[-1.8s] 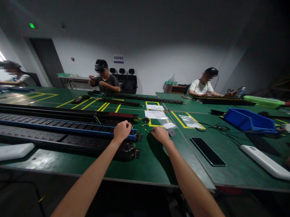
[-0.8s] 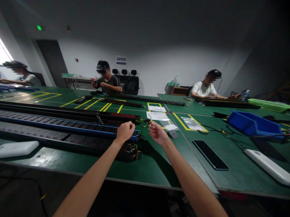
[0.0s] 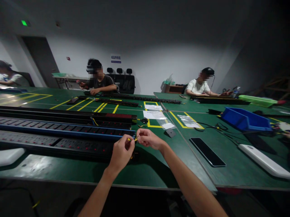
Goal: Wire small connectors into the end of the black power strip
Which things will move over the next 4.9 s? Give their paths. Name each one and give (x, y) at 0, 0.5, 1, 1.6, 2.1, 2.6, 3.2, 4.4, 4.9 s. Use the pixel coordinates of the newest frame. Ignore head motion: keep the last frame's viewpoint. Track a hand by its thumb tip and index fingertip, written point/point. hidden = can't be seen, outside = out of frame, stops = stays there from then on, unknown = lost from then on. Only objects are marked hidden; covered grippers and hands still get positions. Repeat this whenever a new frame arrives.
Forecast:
short yellow-green wire: (136, 139) (132, 152) (131, 151) (132, 150) (131, 150) hidden hidden (131, 151) hidden
short yellow-green wire: (129, 140) (127, 156) (129, 154) (131, 156) (130, 159) (128, 159) (128, 160) (129, 161) (129, 164)
left hand: (134, 141)/(133, 143) (130, 155)/(129, 156) (134, 156)/(134, 160) (135, 157)/(136, 158) (134, 157)/(135, 161) (133, 155)/(133, 160) (134, 154)/(133, 158) (133, 157)/(135, 161) (132, 155)/(133, 161)
right hand: (138, 141)/(138, 138) (135, 157)/(135, 151) (134, 153)/(131, 150) (133, 147)/(131, 148) (132, 149)/(130, 150) (132, 158)/(130, 154) (131, 151)/(129, 150) (131, 149)/(130, 151) (132, 155)/(131, 153)

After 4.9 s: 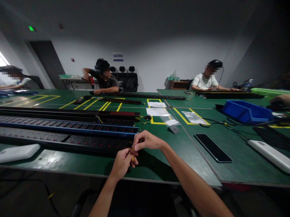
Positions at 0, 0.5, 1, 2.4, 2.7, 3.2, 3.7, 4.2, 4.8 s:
short yellow-green wire: (133, 159) (131, 160) (130, 158) (125, 151) stops
left hand: (136, 150)/(137, 156) (135, 149)/(136, 156) (134, 148)/(135, 155) (132, 149)/(134, 160) (130, 148)/(133, 158) stops
right hand: (135, 150)/(135, 149) (134, 154)/(133, 151) (133, 150)/(133, 148) (132, 145)/(135, 150) (132, 142)/(135, 148) (133, 147)/(134, 149) stops

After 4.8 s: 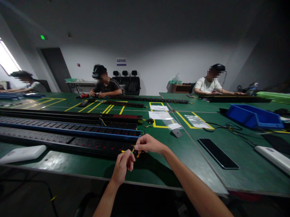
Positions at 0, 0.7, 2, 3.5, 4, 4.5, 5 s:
short yellow-green wire: (136, 151) (136, 151) (142, 137) (150, 125) stops
short yellow-green wire: (126, 152) (126, 151) (125, 154) (133, 120) stops
left hand: (131, 150)/(134, 161) (130, 150)/(133, 160) (132, 152)/(130, 152) (134, 125)/(134, 123) (136, 122)/(134, 122) (134, 121)/(134, 120) (133, 120)/(134, 120)
right hand: (135, 148)/(136, 151) (135, 149)/(136, 151) (142, 133)/(143, 134) (151, 127)/(152, 128) (154, 126)/(156, 127) stops

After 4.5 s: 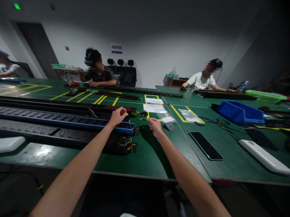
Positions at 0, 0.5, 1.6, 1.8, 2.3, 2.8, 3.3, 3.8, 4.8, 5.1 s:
short yellow-green wire: (125, 112) (124, 111) (124, 109) (124, 108) (123, 108) (125, 109) (131, 112) (138, 115) stops
left hand: (127, 114)/(126, 112) (126, 112)/(127, 112) (128, 114)/(127, 114) (127, 114)/(127, 113) (127, 114)/(126, 113) (131, 114)/(130, 112) (139, 117)/(144, 114) (139, 118)/(142, 114) (139, 119)/(140, 118) (140, 120)/(140, 119)
right hand: (147, 119)/(149, 121) (146, 120)/(148, 121) (146, 120)/(147, 121) (145, 120)/(146, 121) (145, 120)/(146, 122) (146, 117)/(146, 119) (140, 117)/(138, 117) (141, 117)/(139, 118) stops

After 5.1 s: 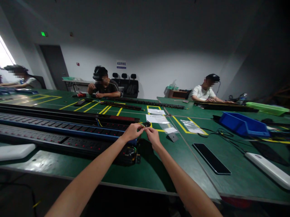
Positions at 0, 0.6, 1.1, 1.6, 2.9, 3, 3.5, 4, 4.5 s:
right hand: (145, 129)/(143, 130) (145, 128)/(143, 129) (145, 129)/(144, 129) (145, 128)/(146, 126) (148, 127)/(148, 125) (147, 127)/(148, 126) (148, 126)/(149, 126) (147, 128)/(148, 128) (147, 126)/(147, 130)

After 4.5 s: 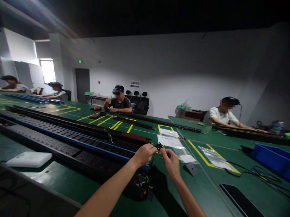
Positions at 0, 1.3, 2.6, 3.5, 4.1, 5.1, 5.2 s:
short yellow-green wire: (155, 149) (155, 146) (156, 148) (155, 147) (157, 150) (144, 135) (147, 142)
left hand: (154, 152)/(156, 154) (155, 152)/(155, 153) (156, 152)/(155, 153) (156, 152)/(157, 153) (156, 151)/(157, 152) (146, 140)/(145, 140) (147, 142)/(146, 141)
right hand: (162, 149)/(162, 154) (162, 148)/(162, 151) (159, 151)/(160, 157) (161, 150)/(162, 158) (161, 150)/(161, 156) (161, 154)/(162, 162) (160, 155)/(162, 162)

